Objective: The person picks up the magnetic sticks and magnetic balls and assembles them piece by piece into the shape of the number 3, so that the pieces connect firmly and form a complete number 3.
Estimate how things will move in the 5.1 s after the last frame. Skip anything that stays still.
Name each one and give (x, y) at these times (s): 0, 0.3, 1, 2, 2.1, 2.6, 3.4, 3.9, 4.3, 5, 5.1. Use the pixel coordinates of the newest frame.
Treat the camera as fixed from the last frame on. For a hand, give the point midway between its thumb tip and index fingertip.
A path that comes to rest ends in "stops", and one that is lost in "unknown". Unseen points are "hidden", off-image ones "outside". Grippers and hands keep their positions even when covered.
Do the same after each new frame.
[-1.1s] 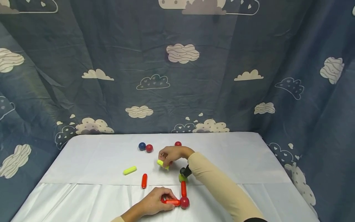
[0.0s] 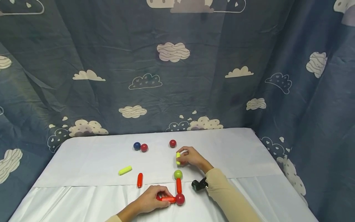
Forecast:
red magnetic ball: (173, 144) (173, 144) (173, 144) (173, 144) (173, 144) (173, 144) (173, 144) (176, 149) (179, 152) stops
right hand: (182, 156) (182, 159) (180, 161) (186, 150) (186, 149) (178, 142) (175, 144) (179, 147) (181, 151) (179, 153) (179, 153)

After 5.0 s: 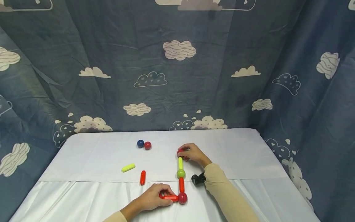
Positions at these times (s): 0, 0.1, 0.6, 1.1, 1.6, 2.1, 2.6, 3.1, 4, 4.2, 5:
left hand: (179, 198) (179, 198) (179, 198) (179, 198) (179, 198) (179, 198) (179, 198) (179, 198) (179, 197) (173, 191) (151, 174)
right hand: (183, 152) (183, 152) (183, 153) (183, 153) (183, 153) (189, 157) (187, 161) stops

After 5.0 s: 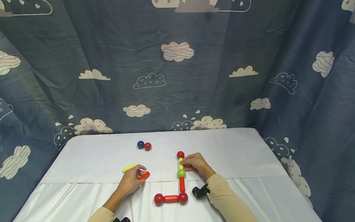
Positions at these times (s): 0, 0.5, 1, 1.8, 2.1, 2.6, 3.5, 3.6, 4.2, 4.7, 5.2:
red magnetic stick: (144, 177) (146, 176) (156, 164) (167, 154) (169, 155) (171, 155) stops
red magnetic ball: (148, 146) (148, 146) (148, 146) (148, 146) (148, 146) (148, 146) (148, 146) (148, 146) (148, 147) (151, 153) (152, 156)
left hand: (151, 175) (153, 175) (164, 164) (174, 154) (177, 155) (178, 155) (177, 155) (175, 153) (156, 147) (158, 154) (160, 155)

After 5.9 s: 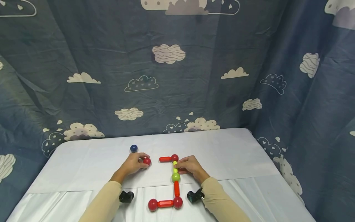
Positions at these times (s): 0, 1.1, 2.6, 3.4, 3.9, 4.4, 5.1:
red magnetic ball: (147, 162) (155, 159) stops
yellow-green magnetic stick: (123, 173) (123, 173) (122, 174) (133, 175) (146, 174) (155, 176) (165, 178)
left hand: (155, 161) (162, 159) (129, 174) (141, 176) (155, 174) (163, 178) (171, 179)

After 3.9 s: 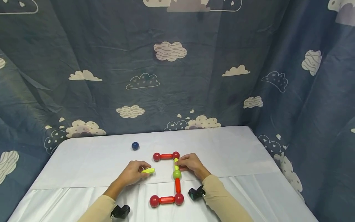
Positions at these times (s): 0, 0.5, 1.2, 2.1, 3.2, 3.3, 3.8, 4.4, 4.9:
yellow-green magnetic stick: (148, 171) (157, 174) (167, 175) stops
blue magnetic ball: (135, 146) (135, 146) (135, 146) (135, 146) (135, 145) (135, 146) (137, 151) (141, 163) (149, 175)
left hand: (156, 171) (164, 175) (172, 176) (166, 165) (143, 144) (143, 146) (145, 149) (149, 162) (157, 174)

